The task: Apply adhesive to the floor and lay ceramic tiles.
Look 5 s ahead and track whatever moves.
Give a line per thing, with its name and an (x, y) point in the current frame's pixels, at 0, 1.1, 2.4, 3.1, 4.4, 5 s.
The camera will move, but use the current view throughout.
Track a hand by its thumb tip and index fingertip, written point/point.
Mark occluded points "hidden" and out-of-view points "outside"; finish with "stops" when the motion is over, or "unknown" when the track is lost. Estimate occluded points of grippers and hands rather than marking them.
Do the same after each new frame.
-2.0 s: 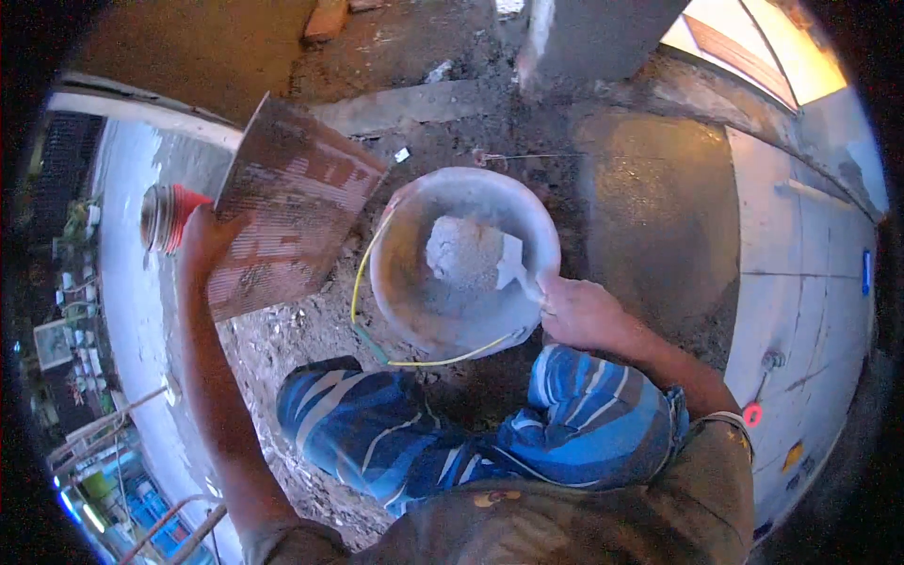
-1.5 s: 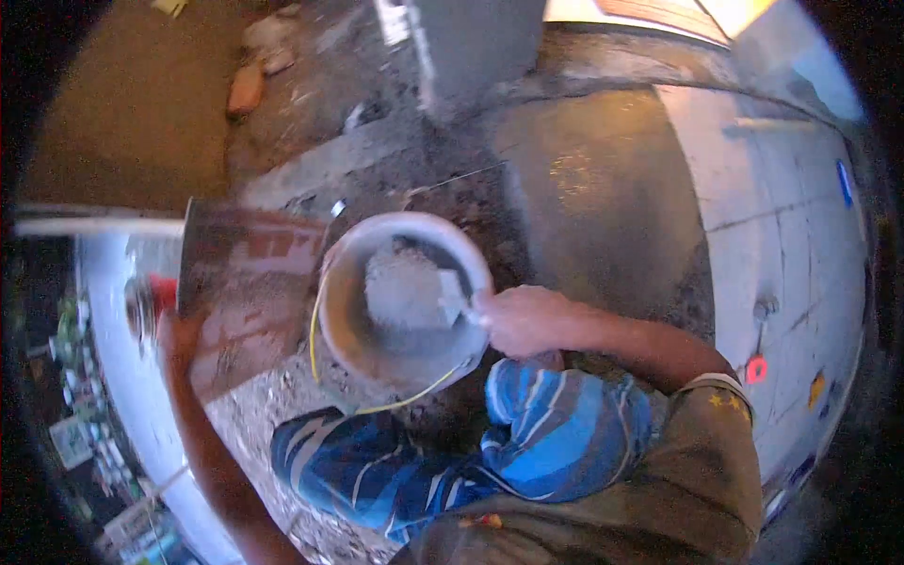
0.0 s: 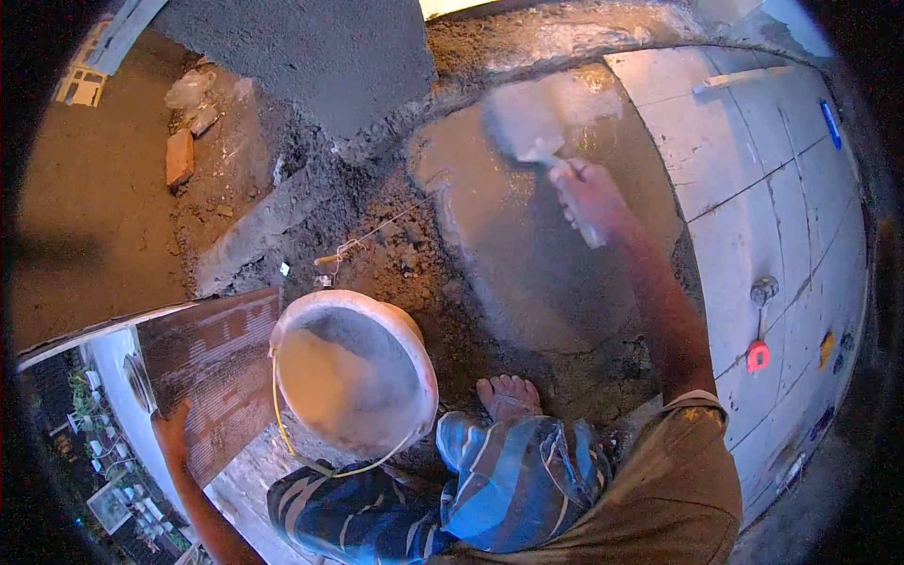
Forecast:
metal trowel with wooden handle: (542, 148) (628, 234) (437, 340) (393, 374) (543, 298) (642, 234)
square white ceramic tile with brown ribbed back: (212, 374) (210, 384) (204, 348) (215, 371) (215, 378) (215, 384)
left hand: (185, 406)/(178, 398) (177, 403)/(143, 384) (196, 376)/(187, 372) (187, 393)/(175, 390) (184, 399)/(175, 396) (184, 402)/(173, 397)
right hand: (560, 171)/(559, 182) (641, 255)/(636, 263) (455, 363)/(463, 350) (451, 423)/(453, 392) (572, 345)/(577, 328) (649, 264)/(647, 261)

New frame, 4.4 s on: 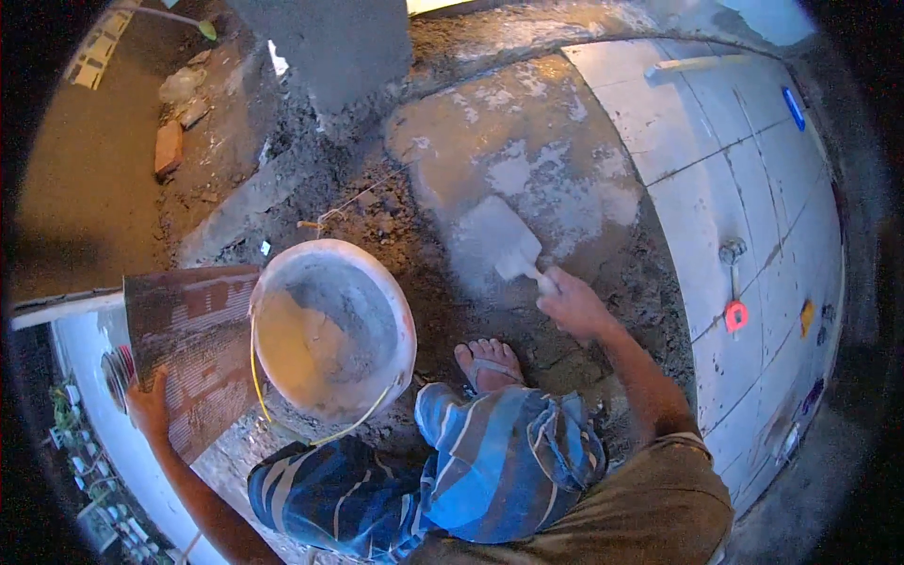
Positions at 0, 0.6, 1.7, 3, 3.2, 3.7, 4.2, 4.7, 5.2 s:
metal trowel with wooden handle: (516, 258) (605, 198) (341, 354) (517, 146) (492, 187) (372, 291) (342, 354) (343, 367) (344, 382)
square white ceramic tile with brown ribbed back: (194, 350) (193, 357) (188, 349) (201, 351) (202, 353) (193, 354) (201, 355) (125, 382) (348, 427)
left hand: (160, 369)/(152, 368) (160, 372)/(150, 369) (168, 359)/(161, 359) (166, 370)/(159, 363) (167, 373)/(161, 366) (162, 371)/(155, 367) (169, 374)/(161, 374) (109, 457)/(96, 430) (537, 438)/(504, 420)
right hand: (547, 301)/(551, 286) (614, 224)/(612, 223) (393, 368)/(397, 340) (523, 176)/(527, 185) (509, 219)/(521, 215) (429, 348)/(436, 311) (364, 347)/(370, 306) (198, 448)/(192, 395) (732, 423)/(592, 452)

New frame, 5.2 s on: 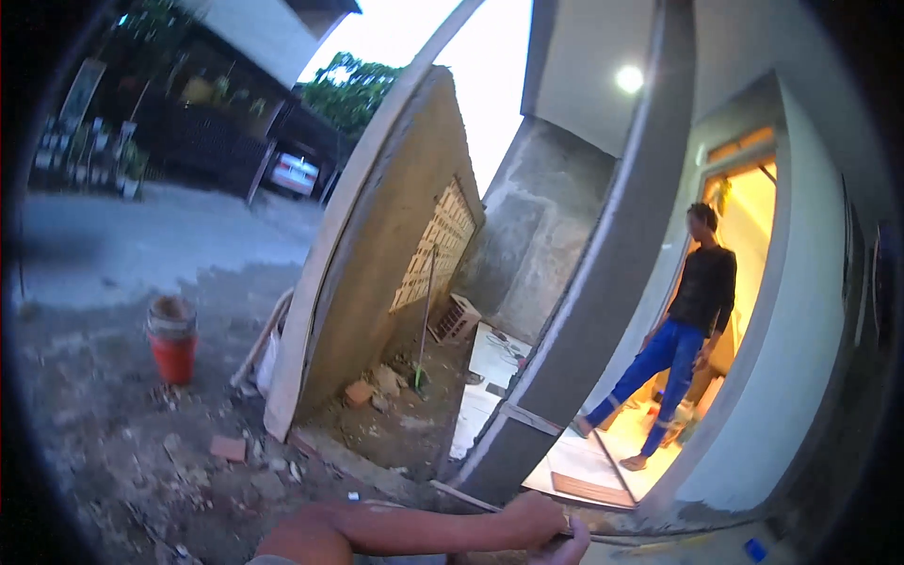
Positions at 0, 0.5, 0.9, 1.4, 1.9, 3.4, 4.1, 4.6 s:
square white ceramic tile with brown ribbed back: (487, 525) (591, 553) (603, 557) outside (591, 534) outside outside outside
left hand: (547, 530)/(540, 528) (517, 497)/(511, 483) (548, 496)/(544, 514) (530, 506)/(542, 527) (539, 516)/(539, 520) (464, 531)/(460, 528) stops
right hand: (587, 514)/(562, 519) outside/(633, 556) outside outside (724, 535)/(706, 536) outside outside outside

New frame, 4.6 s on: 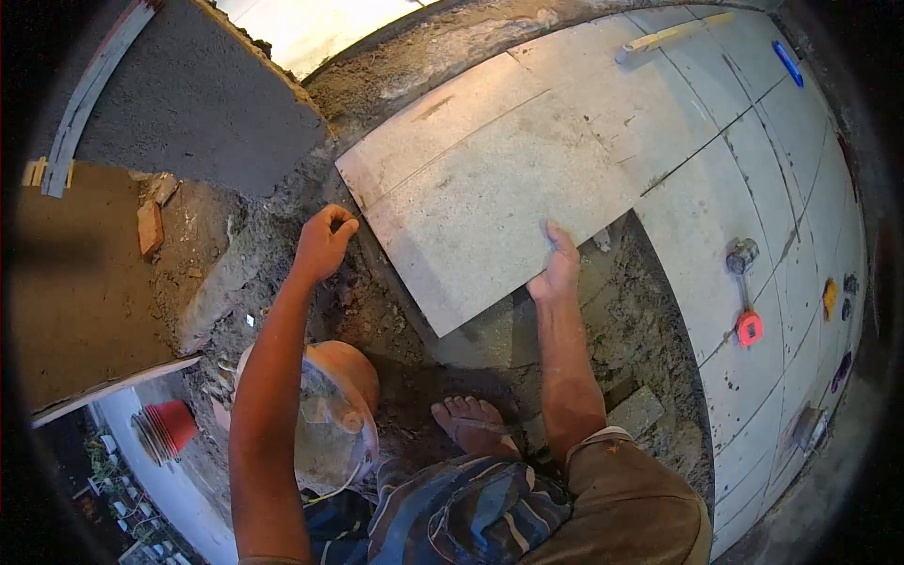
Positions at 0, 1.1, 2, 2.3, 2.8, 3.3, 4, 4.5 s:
black rubber mallet with wooden handle: (743, 273) (743, 273) (745, 244) (620, 158) (560, 121) (540, 143) (557, 161) (535, 149)
left hand: (355, 222)/(349, 222) (390, 252)/(376, 238) (393, 249)/(397, 247) (397, 248)/(399, 246) (391, 248)/(395, 245) (393, 247)/(396, 240) (398, 243)/(402, 247) (397, 247)/(401, 249)
right hand: (552, 223)/(538, 213) (578, 235)/(579, 237) (744, 254)/(748, 244) (648, 193)/(654, 184) (565, 172)/(565, 185) (555, 190)/(563, 201) (574, 205)/(576, 213) (549, 197)/(558, 207)

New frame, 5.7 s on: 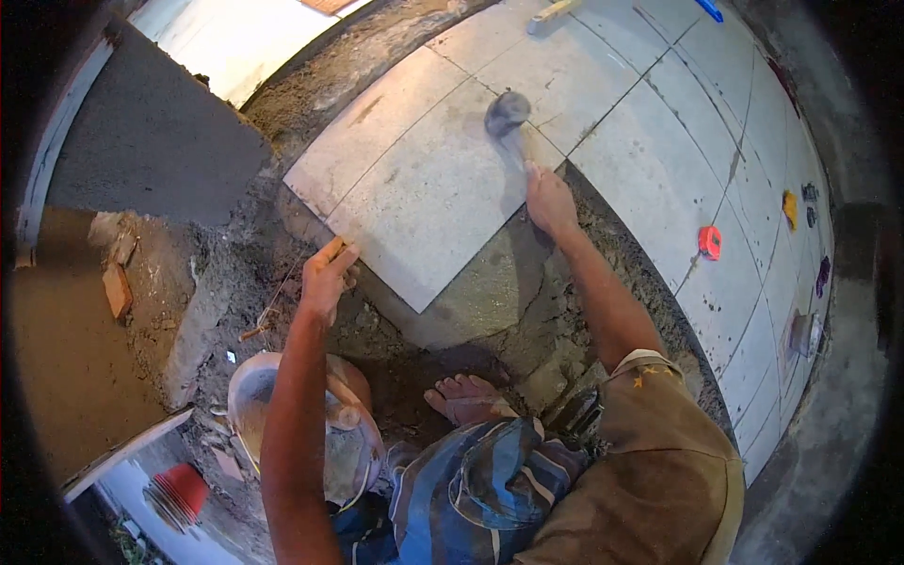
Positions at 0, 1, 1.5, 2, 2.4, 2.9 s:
black rubber mallet with wooden handle: (516, 133) (482, 133) (426, 111) (492, 152) (524, 154) (443, 85)
right hand: (534, 164)/(537, 173) (503, 169)/(511, 177) (450, 142)/(468, 152) (520, 188)/(529, 195) (543, 186)/(551, 197) (464, 114)/(476, 123)

